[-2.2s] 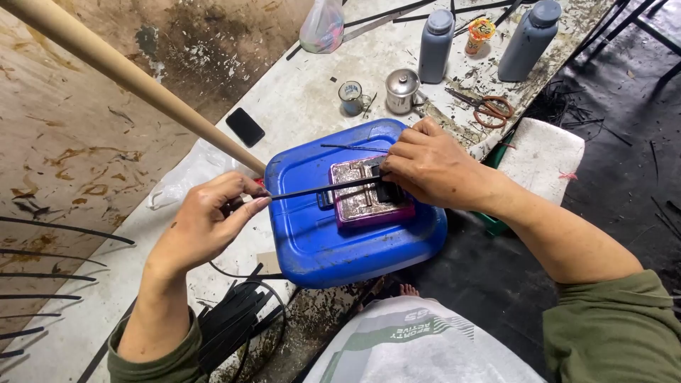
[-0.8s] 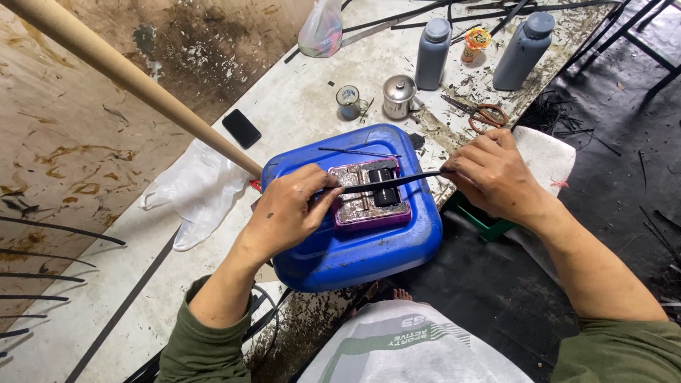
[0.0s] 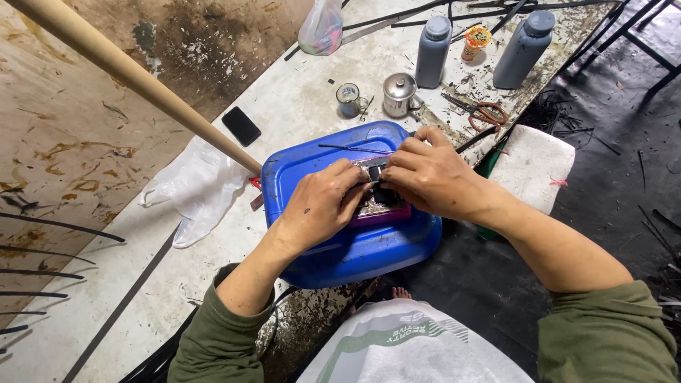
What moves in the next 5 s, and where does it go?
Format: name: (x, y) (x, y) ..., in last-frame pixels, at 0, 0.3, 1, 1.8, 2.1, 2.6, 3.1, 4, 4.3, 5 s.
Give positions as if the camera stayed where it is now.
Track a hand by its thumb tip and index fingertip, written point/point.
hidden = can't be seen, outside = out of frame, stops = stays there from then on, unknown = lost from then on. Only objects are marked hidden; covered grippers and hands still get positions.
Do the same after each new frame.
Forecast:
long black leather strap: (377, 183) (340, 188) (343, 186) (392, 181) (407, 179) (391, 185) (355, 188) (342, 184) (360, 180) (386, 178)
left hand: (365, 189)/(366, 185) (294, 198)/(296, 194) (292, 189)/(291, 188) (349, 188)/(346, 185) (365, 189)/(363, 185) (375, 188)/(373, 184) (324, 193)/(323, 188) (272, 182)/(271, 186) (289, 178)/(290, 179) (320, 178)/(320, 177)
right hand: (381, 179)/(388, 177) (379, 179)/(391, 179) (401, 177)/(408, 179) (451, 171)/(453, 175) (463, 172)/(463, 173) (403, 182)/(407, 174) (384, 183)/(397, 184) (417, 179)/(425, 181) (432, 176)/(439, 180) (456, 177)/(458, 177)

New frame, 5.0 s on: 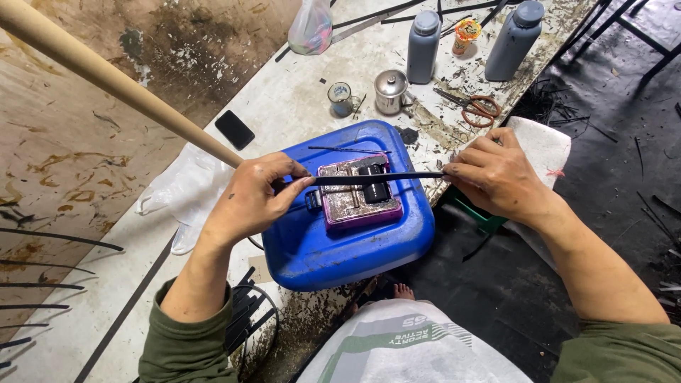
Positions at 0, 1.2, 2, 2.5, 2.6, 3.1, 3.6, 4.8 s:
long black leather strap: (378, 178) (421, 165) (357, 185) (314, 187) (320, 186) (349, 179) (370, 176) (428, 169)
left hand: (310, 180)/(311, 180) (368, 181)/(356, 179) (333, 194)/(335, 186) (234, 198)/(228, 198) (241, 196)/(229, 202) (276, 183)/(274, 186) (299, 178)/(300, 178) (369, 179)/(361, 174)
right hand: (448, 173)/(450, 173) (474, 184)/(489, 170) (376, 177)/(384, 179) (386, 178)/(387, 175) (392, 176)/(393, 175) (419, 172)/(425, 175) (439, 170)/(442, 173) (490, 177)/(492, 176)

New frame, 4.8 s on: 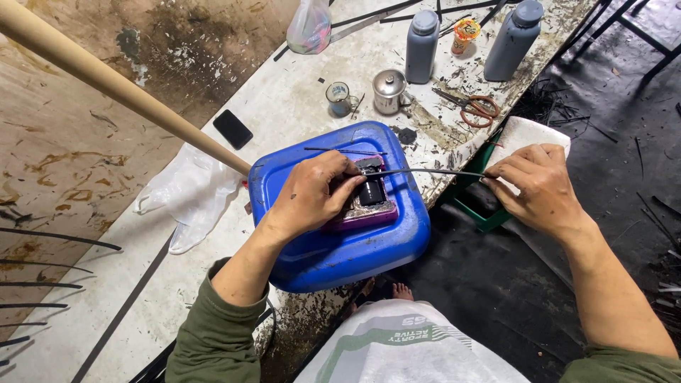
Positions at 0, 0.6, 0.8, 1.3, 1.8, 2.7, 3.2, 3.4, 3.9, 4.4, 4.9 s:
long black leather strap: (424, 170) (400, 175) (370, 179) (313, 187) (317, 184) (374, 176) (397, 175) (406, 175) (425, 174) (405, 178) (364, 176)
left hand: (364, 179)/(356, 175) (362, 180)/(360, 178) (362, 183)/(360, 179) (246, 198)/(251, 194) (245, 187)/(249, 190) (309, 180)/(306, 185) (330, 181)/(325, 181) (341, 180)/(335, 179) (363, 178)/(352, 175) (365, 178)/(360, 176) (353, 184)/(351, 177)
right hand: (486, 178)/(488, 177) (417, 177)/(421, 166) (370, 180)/(375, 174) (366, 173)/(376, 176) (382, 171)/(387, 173) (437, 171)/(440, 170) (460, 172)/(457, 170) (463, 171)/(464, 170) (485, 174)/(486, 176) (441, 181)/(445, 168) (368, 172)/(374, 175)

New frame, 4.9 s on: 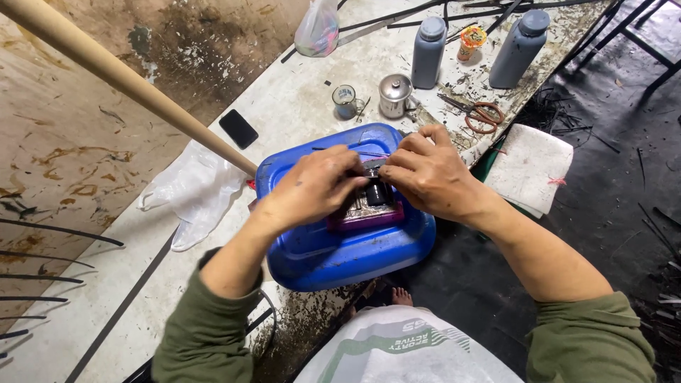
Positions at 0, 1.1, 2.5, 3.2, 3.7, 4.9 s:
long black leather strap: (375, 176) (391, 174) (473, 167) (421, 298) outside outside
left hand: (364, 183)/(362, 176) (341, 181)/(339, 178) (413, 166)/(400, 157) (374, 299)/(383, 310) outside outside
right hand: (379, 171)/(384, 174) (431, 168)/(435, 172) (522, 170)/(526, 175) (474, 316)/(474, 315) outside outside

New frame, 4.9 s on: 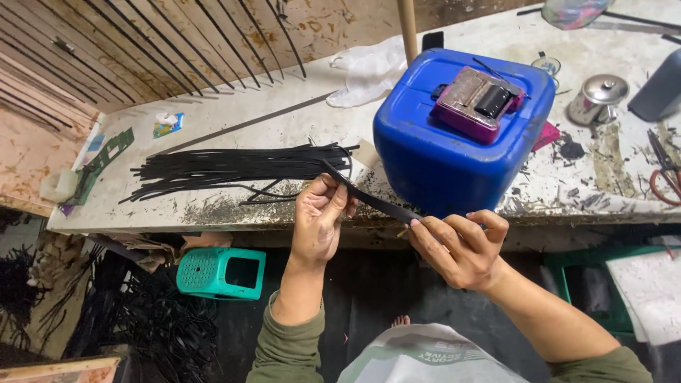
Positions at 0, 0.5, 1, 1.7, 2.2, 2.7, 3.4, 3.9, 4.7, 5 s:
long black leather strap: (385, 207) (411, 203) (449, 182) (560, 104) (572, 91) (568, 91) (567, 73) (565, 72) (517, 146) (472, 176)
left hand: (345, 183)/(349, 188) (369, 187)/(371, 188) (401, 169)/(386, 174) (466, 77)/(466, 97) (483, 84)/(498, 94) (488, 92)/(494, 97) (499, 89)/(502, 94) (506, 94)/(511, 96) (474, 117)/(477, 132) (440, 151)/(444, 161)
right hand: (412, 225)/(412, 226) (456, 223)/(440, 222) (480, 199)/(483, 200) (587, 120)/(605, 111) (604, 88)/(625, 91) (602, 79)/(620, 92) (601, 43)/(624, 75) (597, 41)/(618, 74) (534, 180)/(539, 182) (489, 206)/(491, 210)

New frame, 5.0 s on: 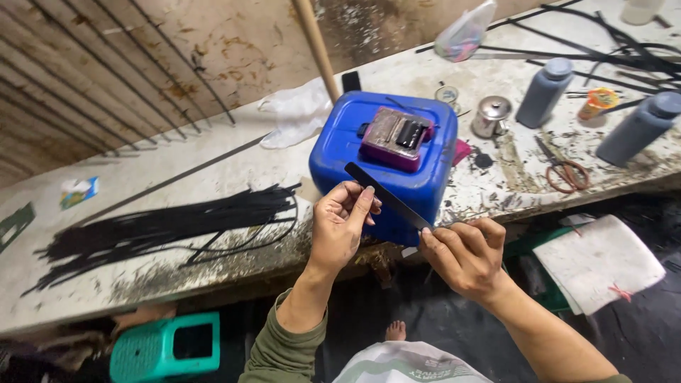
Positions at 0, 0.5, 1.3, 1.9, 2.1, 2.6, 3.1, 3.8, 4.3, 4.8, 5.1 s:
long black leather strap: (402, 207) (341, 246) (240, 294) (221, 301) (216, 319) (199, 372) outside outside (194, 336) (258, 318) (299, 285)
left hand: (370, 189)/(375, 198) (310, 235)/(314, 239) (232, 293)/(235, 295) (193, 304)/(196, 305) (161, 332)/(161, 331) outside outside outside (191, 347)/(203, 347) (246, 315)/(258, 314) (301, 292)/(310, 294)
right hand: (422, 232)/(424, 236) (365, 261)/(369, 265) (259, 305)/(262, 301) (250, 327)/(248, 338) (251, 319)/(228, 325) (217, 361)/(216, 373) (205, 377)/(202, 380) outside (220, 369)/(223, 374) (318, 329)/(321, 338) (420, 213)/(419, 221)

